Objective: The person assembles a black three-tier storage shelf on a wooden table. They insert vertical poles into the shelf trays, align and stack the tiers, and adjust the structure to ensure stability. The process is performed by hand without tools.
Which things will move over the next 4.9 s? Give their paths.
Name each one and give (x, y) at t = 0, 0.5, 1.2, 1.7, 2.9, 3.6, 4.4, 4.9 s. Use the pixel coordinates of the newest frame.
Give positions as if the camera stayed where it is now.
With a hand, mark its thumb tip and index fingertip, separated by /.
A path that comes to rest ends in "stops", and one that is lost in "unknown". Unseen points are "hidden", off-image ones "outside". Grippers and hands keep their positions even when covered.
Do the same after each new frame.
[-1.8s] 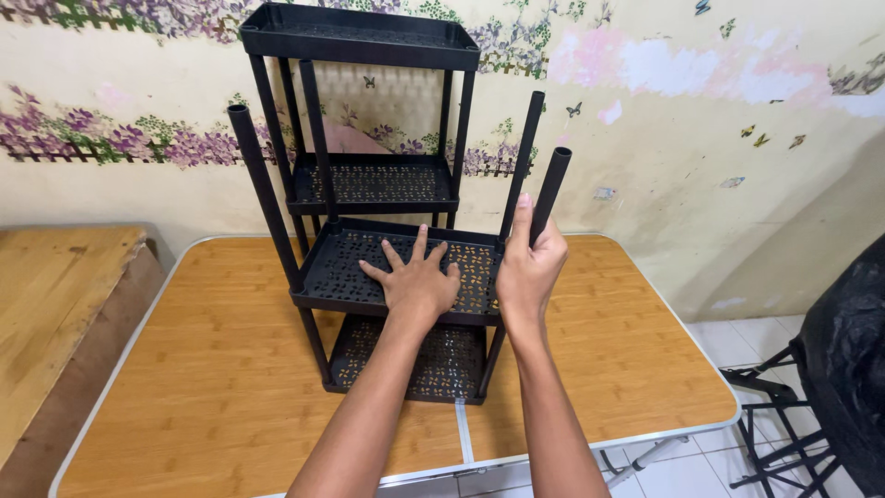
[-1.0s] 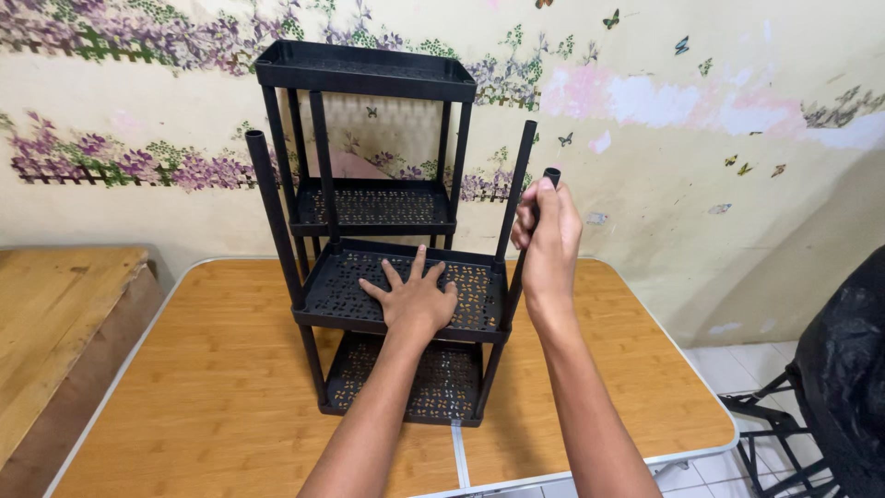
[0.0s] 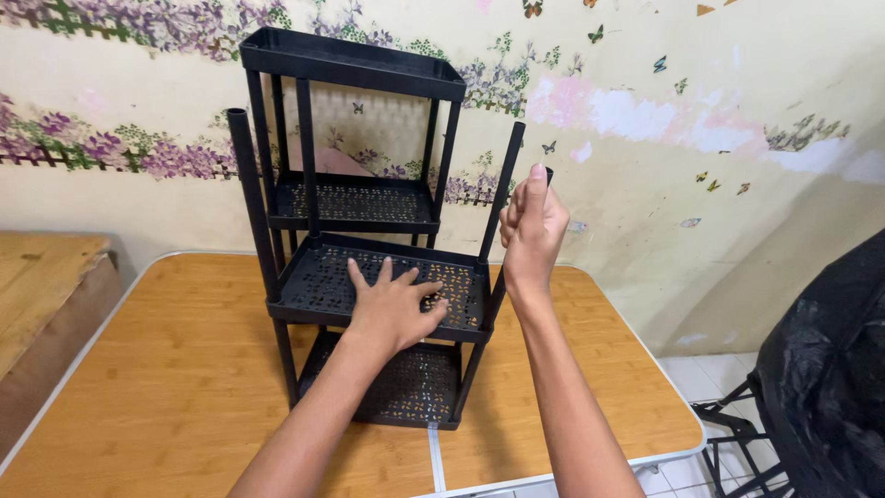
left hand: (443, 304)/(434, 286) (431, 307)/(423, 280) (427, 304)/(420, 280) (427, 301)/(413, 277) stops
right hand: (542, 170)/(525, 212) (492, 254)/(480, 271) (491, 246)/(503, 285) (523, 187)/(511, 210) (507, 225)/(495, 250) (502, 230)/(506, 269) (538, 130)/(521, 166) (555, 153)/(519, 188)

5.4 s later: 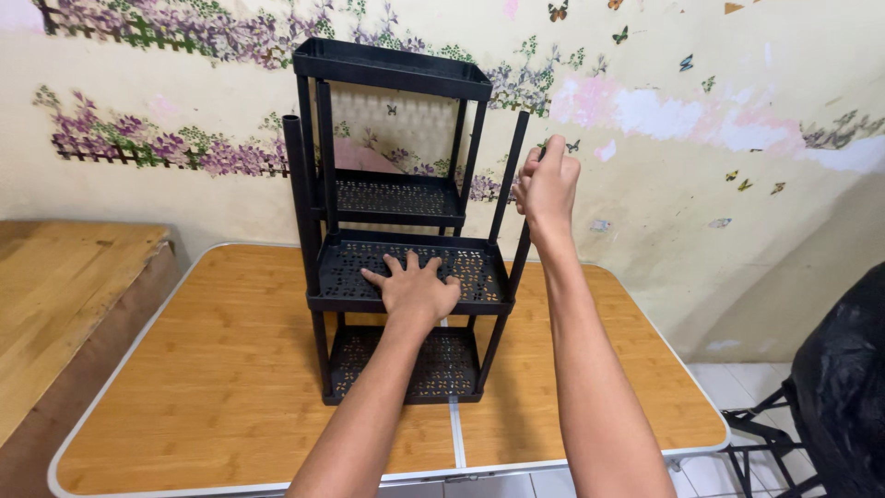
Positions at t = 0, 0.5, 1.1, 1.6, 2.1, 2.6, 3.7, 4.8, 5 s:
left hand: (449, 282)/(434, 260) (443, 274)/(432, 261) (314, 114)/(302, 116) (301, 103)/(326, 164) (305, 108)/(294, 152) (288, 113)/(320, 157) (323, 178)/(315, 229) (300, 120)/(307, 152) (293, 110)/(321, 173)
right hand: (557, 136)/(540, 173) (566, 139)/(556, 179) (561, 143)/(544, 186) (560, 149)/(538, 181) (566, 144)/(555, 180) (559, 142)/(549, 181) (531, 197)/(522, 228) (519, 219)/(527, 261) (519, 218)/(528, 259)

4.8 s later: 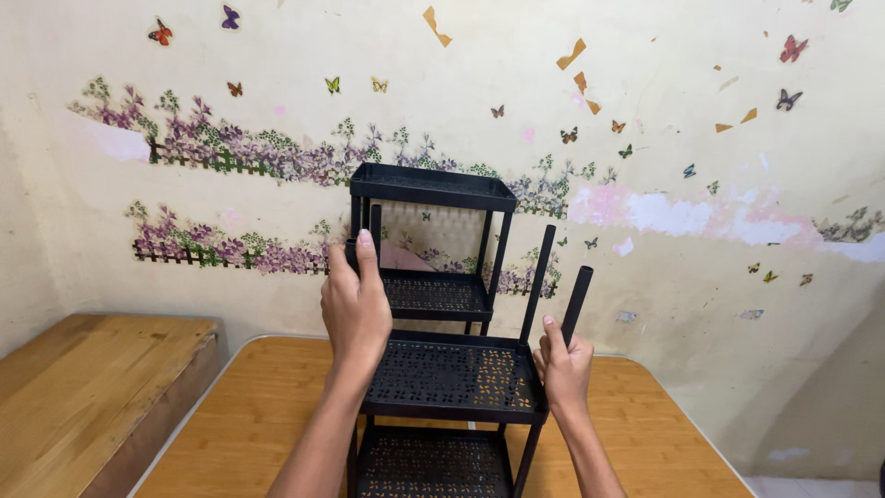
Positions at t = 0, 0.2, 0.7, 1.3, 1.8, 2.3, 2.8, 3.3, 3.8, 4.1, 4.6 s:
left hand: (361, 239)/(361, 262) (355, 232)/(372, 280) (373, 242)/(365, 291) (374, 249)/(344, 282) (365, 281)/(373, 307) (367, 295)/(346, 330) (412, 293)/(394, 277) (392, 231)/(368, 227) (373, 215)/(380, 259) (381, 218)/(386, 259) (378, 201)/(382, 224)
right hand: (550, 319)/(561, 361) (550, 318)/(561, 358) (553, 311)/(553, 346) (588, 255)/(589, 293) (590, 253)/(582, 291) (591, 253)/(590, 293) (592, 254)/(580, 298) (585, 264)/(574, 305) (583, 266)/(575, 306) (582, 266)/(574, 306) (578, 269)/(568, 309)

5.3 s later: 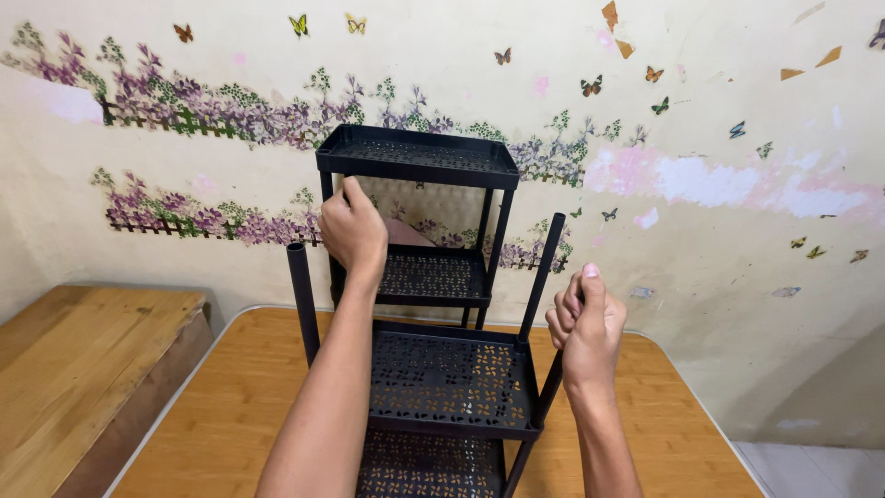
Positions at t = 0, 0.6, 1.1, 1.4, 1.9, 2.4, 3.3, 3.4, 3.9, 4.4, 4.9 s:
black two-tray shelf with four upright poles: (430, 385) (429, 385) (429, 387) (430, 389) (431, 395) (431, 411) (433, 401) (433, 400) (434, 403) (432, 411) (438, 414)
left hand: (347, 179)/(366, 213) (347, 183)/(367, 230) (362, 183)/(376, 229) (359, 182)/(380, 224) (386, 177)/(335, 162) (330, 232)/(312, 228) (303, 255)/(325, 297) (309, 250)/(336, 290) (315, 236)/(339, 258) (294, 235)/(320, 284) (292, 247)/(328, 261)
right hand: (595, 266)/(583, 317) (596, 266)/(582, 315) (596, 267)/(583, 315) (595, 269)/(582, 318) (593, 267)/(579, 314) (604, 274)/(578, 318) (599, 267)/(577, 310) (599, 267)/(578, 310) (599, 261)/(581, 308) (606, 258)/(583, 302) (613, 300)/(575, 336)

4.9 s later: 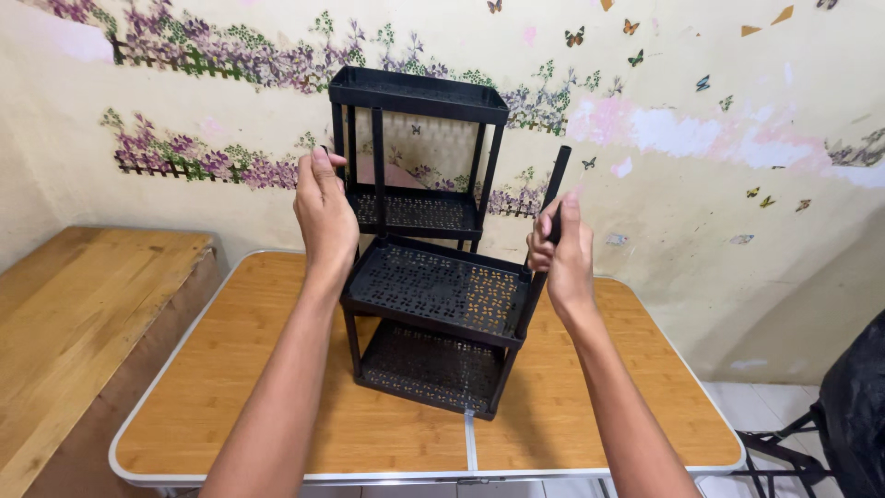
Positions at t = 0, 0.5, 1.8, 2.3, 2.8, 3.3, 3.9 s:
black two-tray shelf with four upright poles: (437, 296) (449, 334) (448, 331) (445, 325) (436, 315) (429, 314) (431, 299)
left hand: (315, 155)/(342, 175) (324, 155)/(353, 188) (419, 222)/(419, 239) (421, 220)/(416, 229) (412, 212)/(415, 243) (398, 213)/(395, 252) (396, 216)/(400, 233)
right hand: (580, 198)/(549, 235) (557, 249)/(557, 251) (524, 271)/(511, 294) (556, 219)/(533, 247) (541, 224)/(521, 264) (540, 221)/(517, 262) (496, 265)/(482, 283)

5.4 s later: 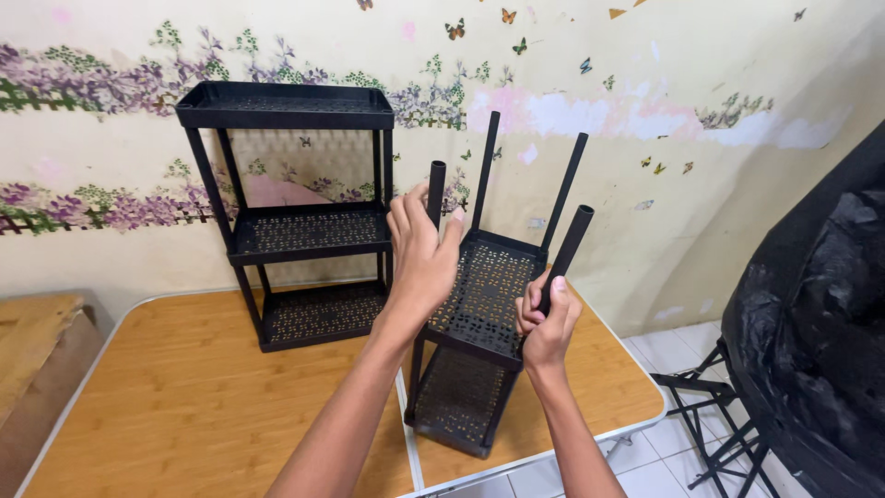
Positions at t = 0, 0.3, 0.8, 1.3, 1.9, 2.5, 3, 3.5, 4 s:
black two-tray shelf with four upright poles: (487, 300) (488, 289) (483, 295) (487, 305) (492, 296) (499, 280) stops
left hand: (459, 210)/(432, 188) (462, 229)/(408, 178) (457, 220)/(460, 201) (419, 194)/(435, 210) (425, 205)/(421, 219) (436, 199)/(441, 231) (443, 152)/(444, 181) (437, 160)/(440, 193) (440, 159)/(442, 200)
right hand: (564, 277)/(538, 303) (534, 267)/(512, 285) (456, 264)/(443, 249) (494, 304)/(489, 285) (485, 345)/(485, 291) (497, 324)/(495, 281) (495, 324)/(497, 279) (495, 325)/(496, 281) (531, 275)/(534, 262)

